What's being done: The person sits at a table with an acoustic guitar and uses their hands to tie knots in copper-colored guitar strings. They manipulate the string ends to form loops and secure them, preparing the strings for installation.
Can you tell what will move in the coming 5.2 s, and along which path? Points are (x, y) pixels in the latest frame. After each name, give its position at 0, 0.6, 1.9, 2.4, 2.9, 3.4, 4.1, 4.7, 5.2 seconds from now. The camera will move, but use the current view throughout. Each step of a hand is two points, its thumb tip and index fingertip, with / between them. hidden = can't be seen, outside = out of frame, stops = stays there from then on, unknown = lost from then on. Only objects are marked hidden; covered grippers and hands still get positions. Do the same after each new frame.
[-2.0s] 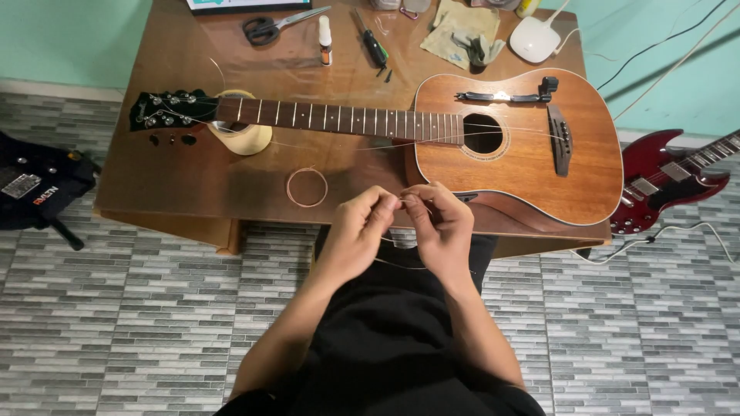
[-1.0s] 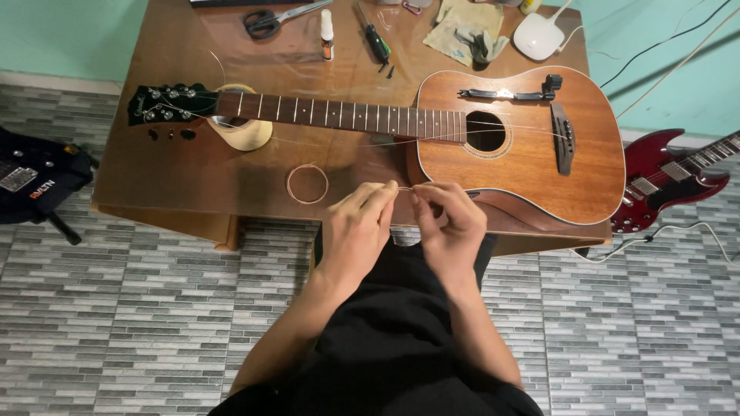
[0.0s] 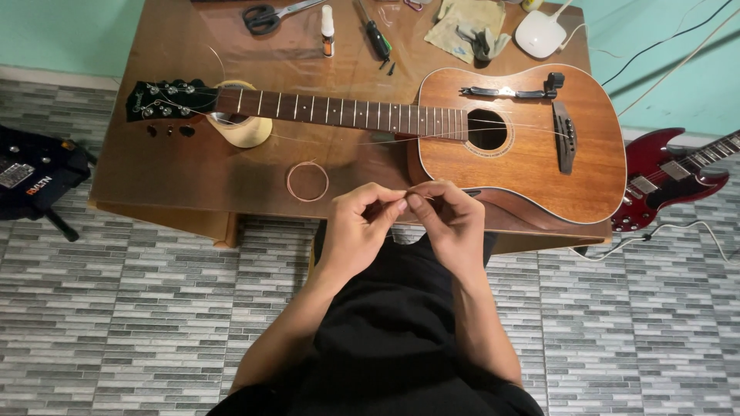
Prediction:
left hand: (403, 201)/(406, 195) (397, 214)/(405, 204) (404, 219)/(408, 212) (378, 178)/(394, 185) (416, 217)/(418, 183) (385, 205)/(392, 204) (388, 191)/(388, 190) (386, 191)/(389, 187) (379, 196)/(381, 192)
right hand: (405, 196)/(407, 194) (435, 189)/(429, 195) (445, 192)/(439, 198) (442, 192)/(435, 197) (447, 189)/(438, 194) (440, 203)/(437, 211) (417, 202)/(439, 174) (421, 188)/(419, 182) (411, 202)/(415, 201)

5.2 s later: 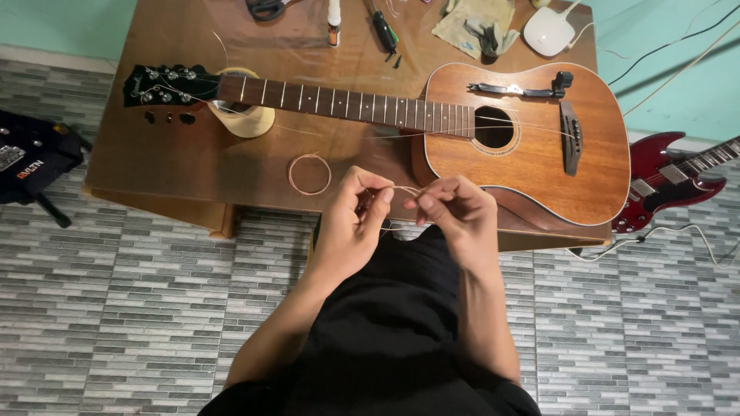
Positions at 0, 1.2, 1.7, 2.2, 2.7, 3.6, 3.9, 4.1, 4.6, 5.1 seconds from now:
left hand: (386, 191)/(388, 188) (413, 193)/(417, 189) (415, 199)/(420, 192) (401, 192)/(405, 189) (399, 195)/(404, 193) (405, 203)/(410, 206) (403, 208)/(405, 213) (402, 208)/(406, 211) (399, 195)/(404, 200) (397, 197)/(405, 205)
right hand: (419, 198)/(422, 198) (427, 190)/(426, 190) (434, 192)/(430, 182) (419, 205)/(425, 200) (426, 197)/(443, 175) (431, 186)/(429, 174) (434, 202)/(419, 193) (430, 200)/(423, 200) (417, 203)/(415, 200) (416, 200)/(413, 197)

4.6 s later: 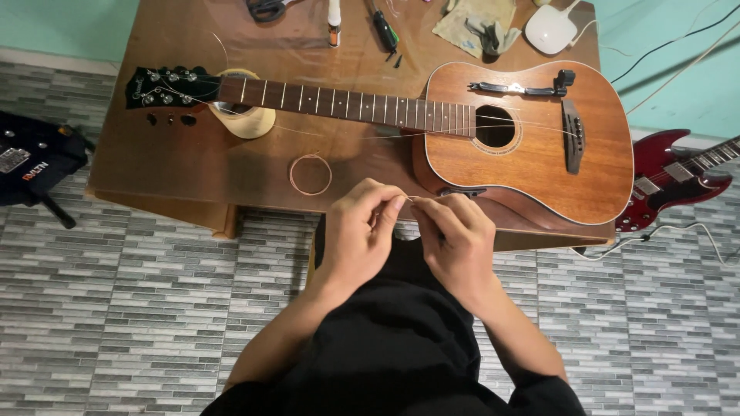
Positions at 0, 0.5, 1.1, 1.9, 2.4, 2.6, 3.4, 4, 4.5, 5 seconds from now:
copper-colored guitar string: (409, 200) (408, 198) (414, 206) (407, 220) (322, 170) (377, 186) (370, 189) (397, 229) (405, 224) (415, 217)
left hand: (399, 196)/(404, 201) (397, 197)/(405, 206) (405, 205)/(411, 213) (390, 197)/(386, 230) (288, 142)/(294, 166) (350, 171)/(370, 191) (351, 173)/(360, 202) (383, 198)/(376, 224) (396, 198)/(381, 226) (407, 214)/(387, 239)
right hand: (417, 204)/(415, 201) (416, 200)/(413, 197) (423, 194)/(426, 199) (429, 187)/(425, 185) (424, 230)/(426, 245) (445, 189)/(435, 189) (402, 220)/(400, 211) (407, 221)/(405, 222) (422, 243)/(416, 232) (424, 209)/(419, 209)

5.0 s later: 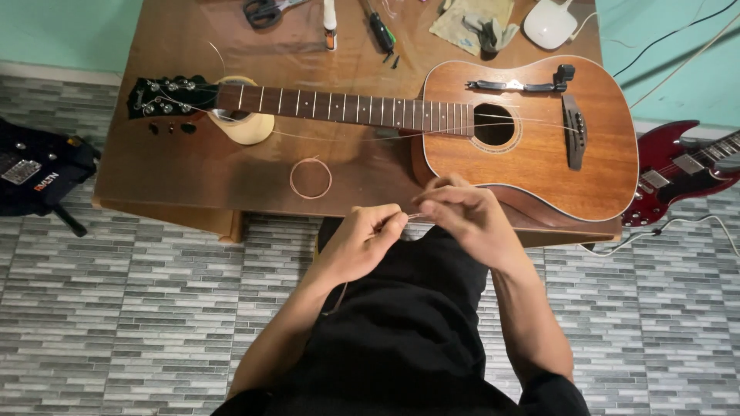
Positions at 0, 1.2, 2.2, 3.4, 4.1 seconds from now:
copper-colored guitar string: (412, 217) (418, 237) (424, 225) (417, 247) (422, 215)
left hand: (404, 214)/(384, 241) (416, 236)/(389, 262) (416, 219)/(399, 247) (415, 228)/(383, 250) (419, 208)/(396, 235)
right hand: (421, 209)/(416, 209) (432, 217)/(423, 210) (437, 227)/(433, 221) (433, 246)/(427, 242) (435, 226)/(425, 223)

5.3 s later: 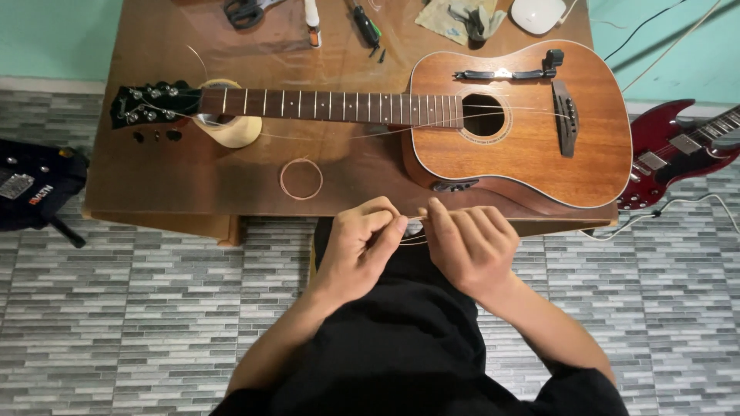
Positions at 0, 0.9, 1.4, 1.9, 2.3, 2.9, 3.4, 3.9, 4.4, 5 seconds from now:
copper-colored guitar string: (413, 230) (406, 231) (419, 218) (417, 235) (420, 245) (419, 225) (416, 223) (405, 204) (400, 218) (410, 208)
left hand: (407, 219)/(383, 256) (402, 212)/(377, 246) (408, 219)/(417, 237) (402, 222)/(412, 232) (405, 232)/(416, 241) (409, 228)/(416, 229) (412, 218)/(417, 236) (400, 194)/(409, 208) (395, 193)/(404, 209) (406, 196)/(420, 210)
right hand: (435, 207)/(429, 206) (415, 231)/(414, 231) (437, 207)/(427, 205) (447, 229)/(423, 218) (434, 245)/(425, 246) (420, 229)/(427, 222) (427, 219)/(426, 219) (415, 194)/(413, 187) (414, 210)/(411, 194) (421, 199)/(423, 185)

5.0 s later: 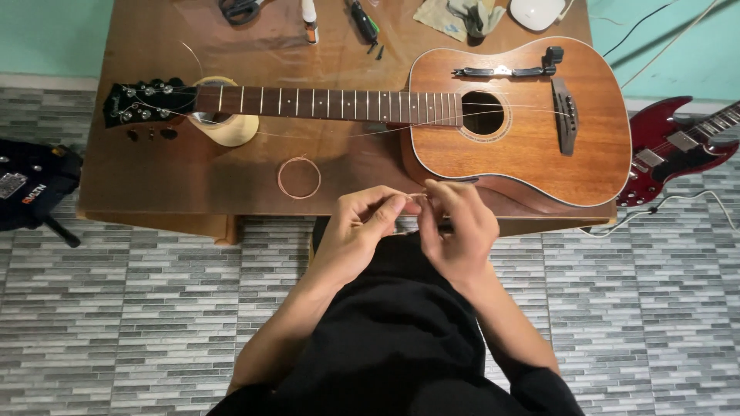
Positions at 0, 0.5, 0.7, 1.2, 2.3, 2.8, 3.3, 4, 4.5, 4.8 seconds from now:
copper-colored guitar string: (412, 206) (421, 232) (418, 236) (421, 225) (418, 207) (397, 228) (383, 177) (376, 171) (397, 186) (416, 187)
left hand: (408, 194)/(422, 208) (411, 221)/(423, 236) (408, 221)/(419, 234) (408, 229)/(415, 240) (421, 205)/(422, 198) (397, 195)/(396, 213) (352, 167)/(358, 181) (345, 164)/(353, 176) (365, 180)/(374, 200) (384, 190)/(390, 214)
right hand: (422, 197)/(425, 183) (432, 215)/(420, 221) (431, 242)/(425, 240) (432, 221)/(431, 223) (421, 203)/(423, 205) (408, 197)/(405, 193) (422, 203)/(419, 186) (390, 253)/(375, 258) (407, 190)/(431, 167) (433, 164)/(437, 148)

